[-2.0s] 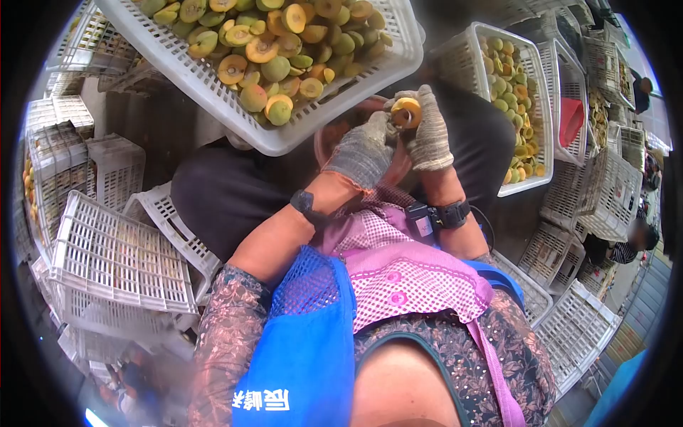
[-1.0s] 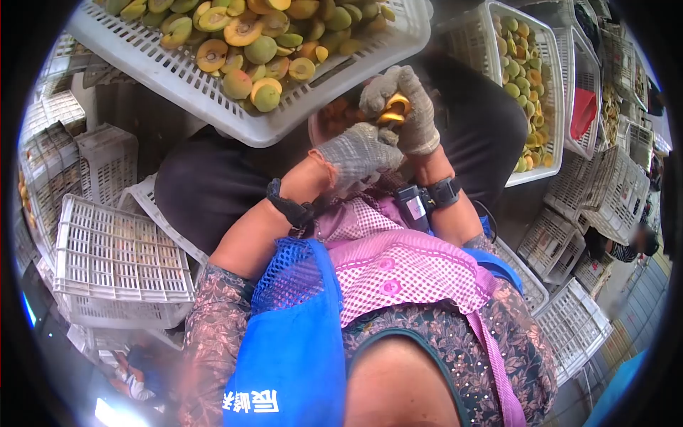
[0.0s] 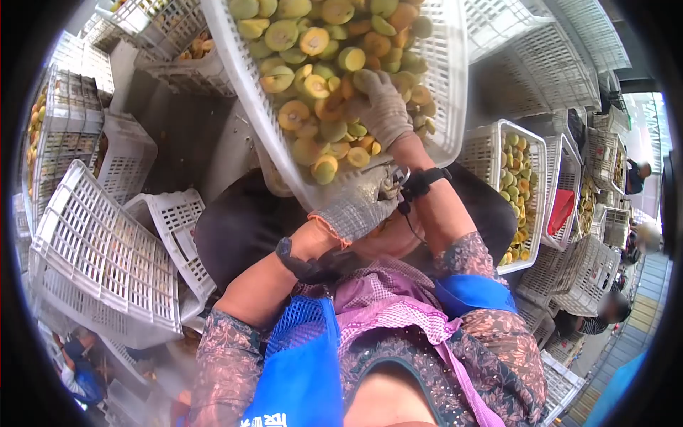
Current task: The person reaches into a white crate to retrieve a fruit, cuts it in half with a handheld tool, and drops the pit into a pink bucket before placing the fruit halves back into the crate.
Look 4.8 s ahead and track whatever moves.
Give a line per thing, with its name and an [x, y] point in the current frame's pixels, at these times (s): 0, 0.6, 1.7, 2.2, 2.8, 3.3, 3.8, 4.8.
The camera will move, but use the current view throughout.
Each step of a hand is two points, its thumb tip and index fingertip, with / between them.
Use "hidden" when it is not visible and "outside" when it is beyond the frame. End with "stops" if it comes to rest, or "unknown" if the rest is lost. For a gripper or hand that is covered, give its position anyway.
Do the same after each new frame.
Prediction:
small metal pitting tool: [399, 179] [413, 175] [406, 217] [407, 210] [411, 225] [412, 199] [400, 164] [407, 188]
green-orange fruit half: [365, 81] [426, 183] [423, 206] [418, 194] [436, 206] hidden hidden hidden
yellow-green fruit half: hidden hidden hidden hidden hidden hidden [415, 141] [428, 181]
left hand: [392, 201]/[399, 181] [412, 206]/[413, 196] [399, 235]/[402, 229] [410, 219]/[410, 208] [402, 244]/[404, 241] [408, 211]/[408, 196] [402, 188]/[399, 172] [409, 193]/[411, 177]
right hand: [359, 102]/[362, 78] [429, 184]/[414, 169] [423, 197]/[415, 196] [420, 191]/[412, 184] [442, 193]/[432, 193] [477, 147]/[482, 130] [424, 147]/[412, 129] [440, 184]/[427, 164]

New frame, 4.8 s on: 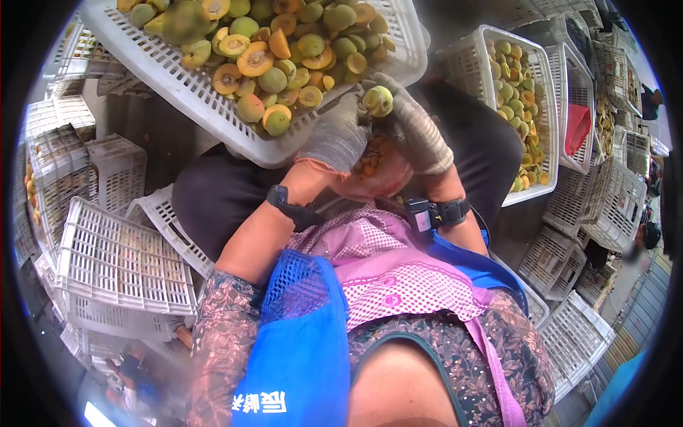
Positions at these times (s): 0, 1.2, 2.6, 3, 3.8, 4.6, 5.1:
small metal pitting tool: [364, 115] [382, 140] [363, 151] [359, 152] [354, 154] [371, 141] [346, 103]
yellow-green fruit half: [378, 101] [386, 117] [357, 133] [377, 126] [527, 177] hidden hidden
left hand: [366, 121]/[367, 102] [397, 161]/[398, 142] [377, 162]/[379, 148] [375, 170]/[378, 163] [350, 162]/[349, 149] [367, 149]/[368, 138] [346, 124]/[341, 111]
right hand: [391, 101]/[375, 82] [396, 94]/[379, 103] [350, 111]/[348, 119] [389, 97]/[373, 104] [537, 170]/[531, 167] [487, 90]/[485, 85] [346, 71]/[352, 59]

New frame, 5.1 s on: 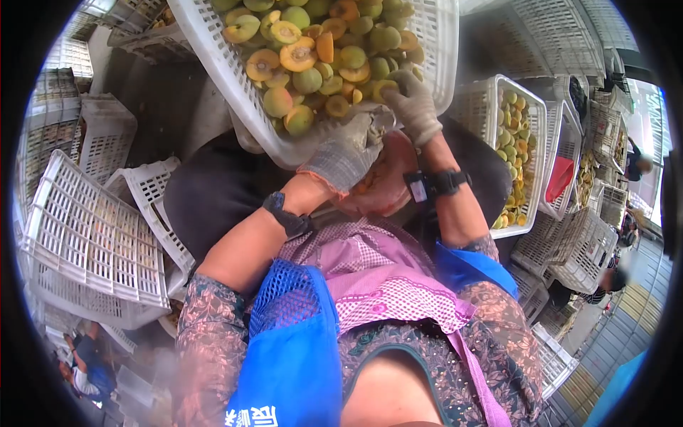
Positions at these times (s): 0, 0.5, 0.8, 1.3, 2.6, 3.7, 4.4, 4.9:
small metal pitting tool: [380, 123] [376, 148] [375, 138] [382, 140] [390, 186] [413, 150] [468, 219] [451, 157]
green fruit half: [385, 91] [389, 129] [392, 125] [402, 129] hidden hidden hidden hidden
left hand: [376, 143]/[372, 129] [378, 166]/[372, 149] [371, 155]/[368, 142] [394, 169]/[387, 146] [383, 210]/[389, 184] [401, 168]/[406, 149] [467, 258]/[464, 233] [429, 164]/[436, 152]
right hand: [383, 92]/[389, 81] [398, 119]/[382, 116] [391, 123]/[387, 111] [401, 125]/[396, 113] [549, 160]/[547, 154] [441, 122]/[425, 108] [541, 93]/[538, 103] [495, 115]/[491, 112]

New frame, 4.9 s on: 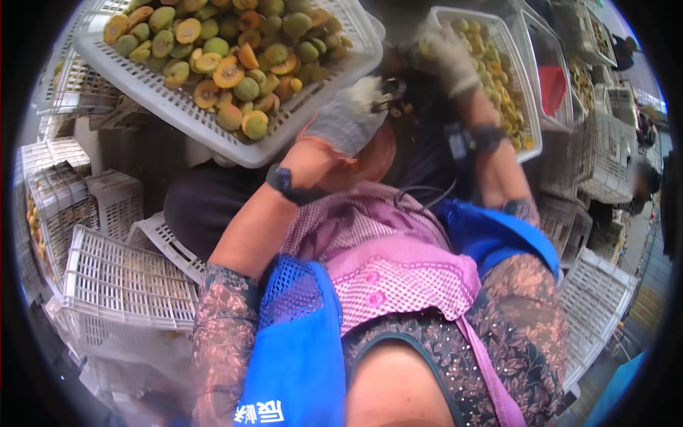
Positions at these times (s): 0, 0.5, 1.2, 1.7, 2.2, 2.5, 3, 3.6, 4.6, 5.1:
small metal pitting tool: [388, 94] [347, 91] [386, 104] [340, 105] [318, 71] [325, 101] [311, 104] [329, 116] [299, 96] [285, 87]
yellow-fleshed fruit half: hidden [337, 77] [390, 80] [346, 95] [306, 52] [329, 83] [315, 88] [313, 96] hidden hidden
left hand: [369, 110]/[371, 96] [358, 114]/[354, 95] [392, 126]/[391, 111] [341, 119]/[334, 108] [333, 99]/[324, 69] [346, 135]/[348, 115] [337, 126]/[338, 111] [352, 138]/[352, 126] [343, 152]/[337, 134] [294, 105]/[288, 92]
right hand: [423, 39]/[417, 37] [341, 67]/[332, 62] [398, 59]/[378, 67] [345, 75]/[334, 84] [312, 16]/[298, 34] [311, 86]/[313, 64] [307, 91]/[311, 73] [312, 64]/[302, 87] [420, 31]/[416, 24] [281, 67]/[274, 52]

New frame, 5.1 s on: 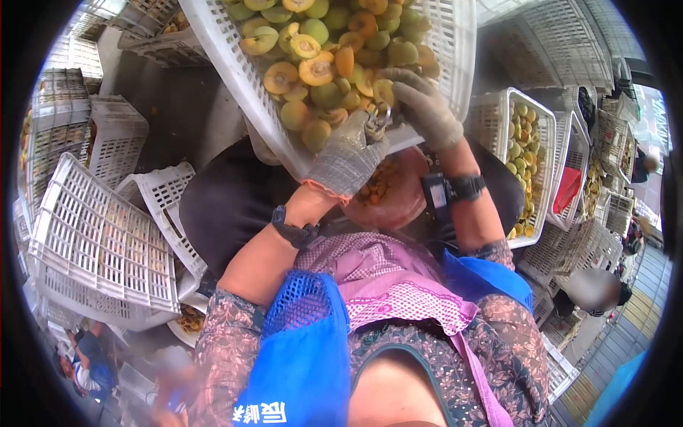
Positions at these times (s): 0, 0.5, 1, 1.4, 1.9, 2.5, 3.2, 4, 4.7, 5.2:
small metal pitting tool: [379, 120] [402, 157] [399, 158] [403, 158] [402, 128] [402, 151] [409, 166] [403, 163] [389, 137] [418, 174]
yellow-green fruit half: [385, 92] [416, 145] [411, 149] [417, 146] [429, 132] [412, 140] [419, 155] hidden hidden hidden
orange-fleshed fruit half: hidden hidden hidden hidden hidden hidden hidden hidden [402, 103] [435, 156]
left hand: [382, 144]/[378, 125] [397, 169]/[397, 153] [404, 180]/[407, 161] [419, 195]/[419, 173] [407, 162]/[406, 150] [401, 164]/[398, 147] [415, 198]/[421, 181] [398, 163]/[401, 158] [403, 157]/[397, 145] [415, 190]/[415, 176]
right hand: [388, 99]/[382, 75] [423, 130]/[406, 130] [410, 145]/[404, 137] [409, 136]/[404, 130] [431, 134]/[429, 114] [414, 141]/[415, 124] [424, 133]/[420, 132] [513, 131]/[514, 124] [396, 102]/[402, 88] [440, 146]/[436, 139]

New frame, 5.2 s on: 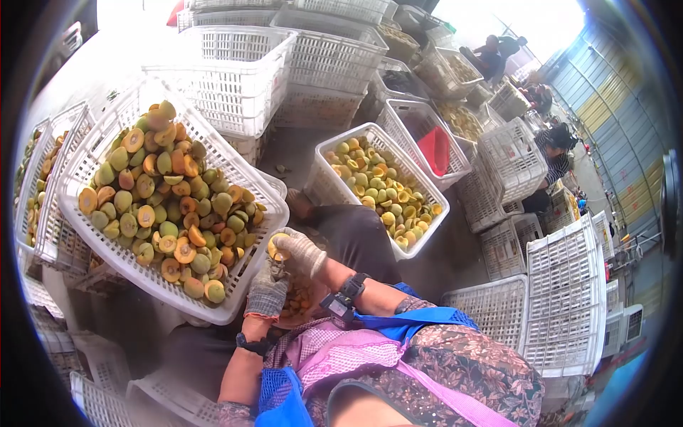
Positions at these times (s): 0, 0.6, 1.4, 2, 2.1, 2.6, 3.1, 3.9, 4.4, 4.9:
small metal pitting tool: [276, 268] [274, 262] [276, 273] [266, 270] [264, 270] [255, 266] [269, 262] [266, 270] [250, 254] [264, 266]
orange-fleshed fruit half: [277, 249] [268, 252] [261, 262] [327, 207] hidden hidden hidden hidden hidden hidden
pale green fruit half: hidden hidden hidden hidden hidden hidden [259, 247] [264, 254] [246, 253] [264, 253]
left hand: [283, 278]/[278, 270] [272, 270]/[272, 265] [283, 288]/[282, 281] [301, 297]/[296, 293] [298, 303]/[294, 298] [255, 278]/[255, 273] [273, 277]/[267, 270] [284, 275]/[279, 270] [264, 279]/[259, 267] [265, 278]/[264, 268]
right hand: [273, 241]/[270, 239] [267, 235]/[259, 239] [253, 249]/[253, 259] [320, 207]/[316, 194] [352, 163]/[347, 164] [236, 236]/[225, 222] [260, 239]/[251, 240] [262, 240]/[256, 247] [245, 249]/[238, 243] [255, 252]/[250, 241]

